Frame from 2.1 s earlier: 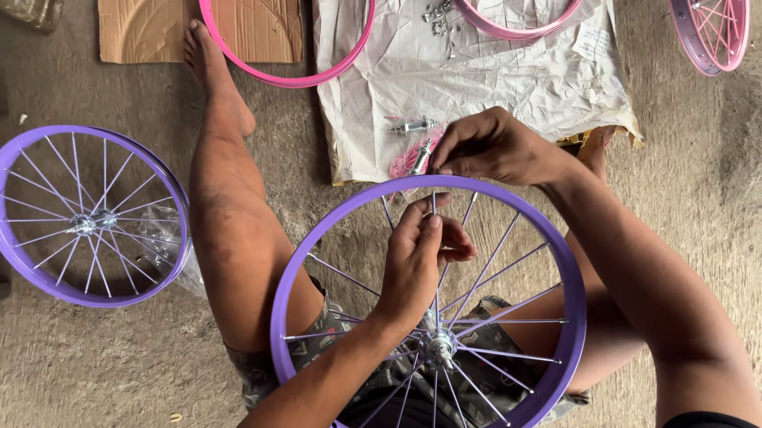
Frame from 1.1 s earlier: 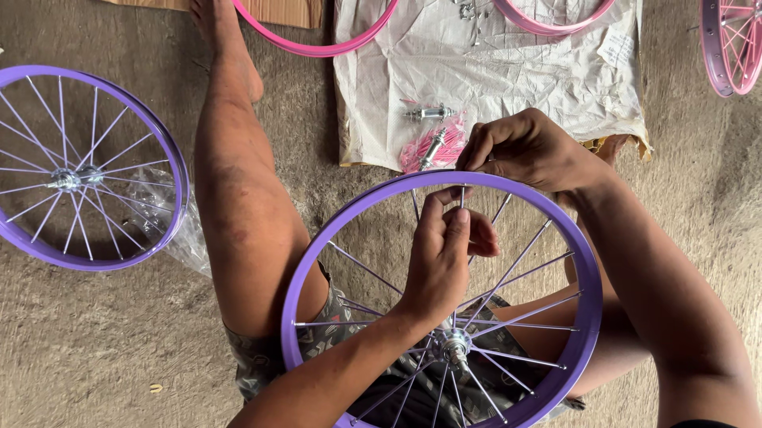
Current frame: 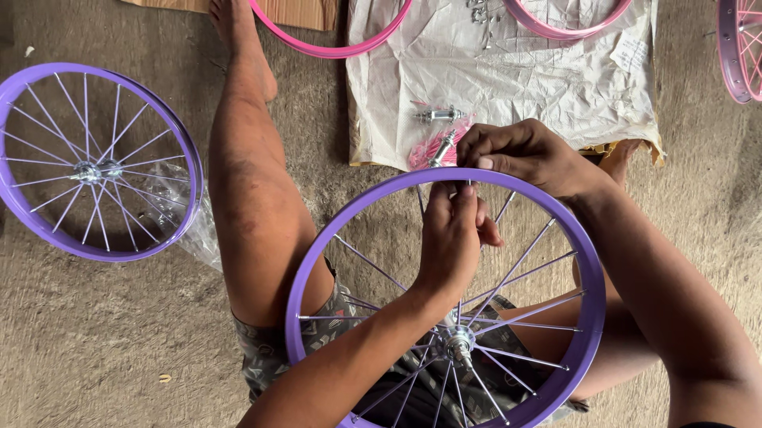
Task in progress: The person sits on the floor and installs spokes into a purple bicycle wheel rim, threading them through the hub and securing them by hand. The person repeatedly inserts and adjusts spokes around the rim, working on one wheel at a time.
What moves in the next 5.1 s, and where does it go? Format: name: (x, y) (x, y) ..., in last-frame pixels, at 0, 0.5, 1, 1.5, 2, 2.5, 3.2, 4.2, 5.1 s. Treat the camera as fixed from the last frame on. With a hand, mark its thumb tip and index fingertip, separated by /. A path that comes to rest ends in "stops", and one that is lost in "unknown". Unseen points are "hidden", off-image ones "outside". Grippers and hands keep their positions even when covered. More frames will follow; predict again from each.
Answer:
left hand: (469, 186)/(481, 182) (460, 181)/(477, 198) (461, 184)/(479, 197) (461, 184)/(482, 197) (459, 186)/(480, 197) (460, 184)/(482, 198) (456, 184)/(477, 193) (458, 188)/(475, 193) (449, 187)/(472, 201)

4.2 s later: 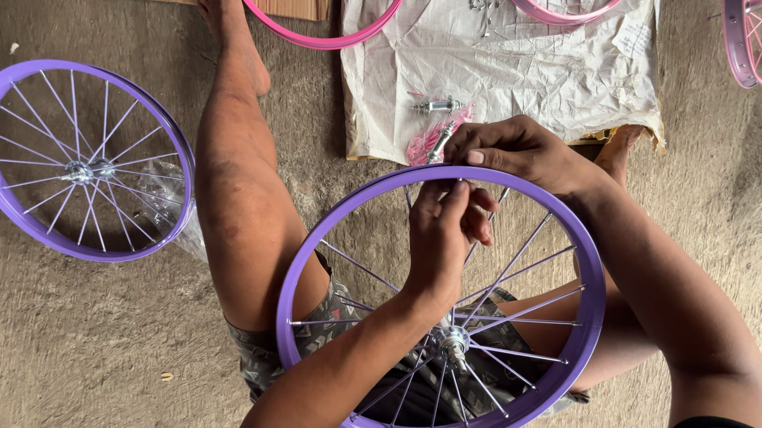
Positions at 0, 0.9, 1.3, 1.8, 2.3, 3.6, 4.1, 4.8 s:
purple spoked bicycle wheel: (443, 320) (443, 319) (445, 316) (445, 304) (413, 286) (452, 296) (453, 290) (428, 305)
left hand: (457, 182)/(475, 186) (448, 180)/(471, 195) (463, 215)/(472, 189) (445, 371)/(435, 309) (434, 349)/(410, 297) (271, 396)/(264, 371) (283, 308)/(265, 283) (376, 179)/(370, 148)
right hand: (470, 159)/(458, 174) (468, 160)/(455, 174) (483, 156)/(462, 172) (482, 183)/(465, 158) outside outside/(567, 396) (586, 382)/(581, 353) (584, 258)/(572, 248)

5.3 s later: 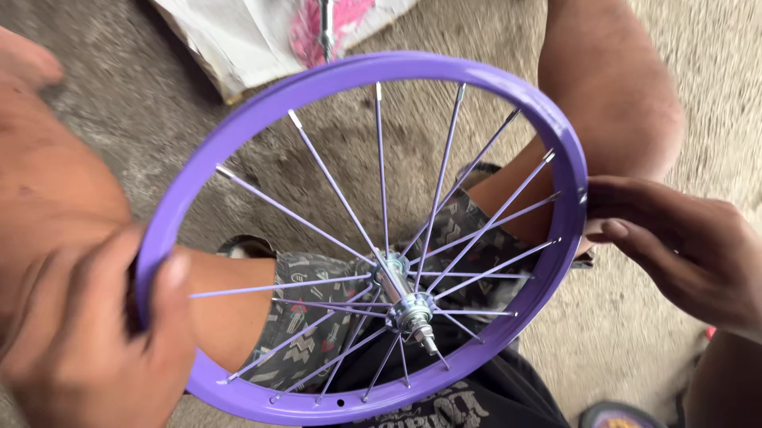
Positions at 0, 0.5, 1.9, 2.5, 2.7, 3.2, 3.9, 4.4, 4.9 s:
purple spoked bicycle wheel: (381, 256) (367, 259) (444, 213) (421, 227) (401, 245) (416, 234) (423, 228) stops
left hand: (165, 269)/(143, 252) (104, 344)/(106, 328) (224, 282)/(211, 257) (212, 284)/(200, 273) (223, 280)/(197, 293) (215, 284)/(190, 286) (223, 283)/(206, 268) (216, 283)/(204, 276) (219, 286)/(203, 286)
right hand: (612, 224)/(585, 190) (552, 323)/(529, 318) (571, 272)/(563, 276) (558, 289)/(550, 284) (565, 292)/(566, 282) (523, 304)/(520, 286) (523, 295)/(531, 282) stops

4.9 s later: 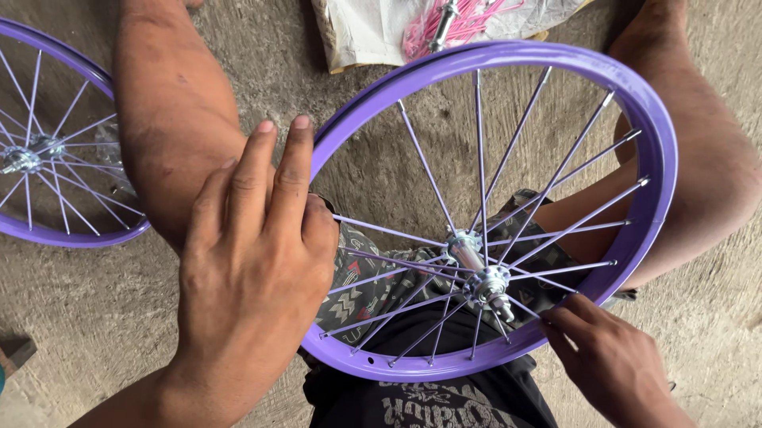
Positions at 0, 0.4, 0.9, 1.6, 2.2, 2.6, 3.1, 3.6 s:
purple spoked bicycle wheel: (479, 232) (479, 233) (475, 236) (430, 226) (431, 229) (440, 232) (466, 235) (493, 219)
left hand: (303, 217)/(291, 211) (304, 213)/(295, 208) (293, 219)/(284, 210) (255, 227)/(263, 202) (258, 228)/(262, 198) (266, 227)/(271, 198) (271, 251)/(271, 221) (353, 259)/(357, 245)
right hand: (542, 331)/(549, 319) (544, 335)/(548, 317) (553, 329)/(556, 309) (534, 344)/(544, 328) (535, 340)/(542, 331) (538, 339)/(552, 329) (552, 338)/(574, 338) (559, 329)/(570, 319)

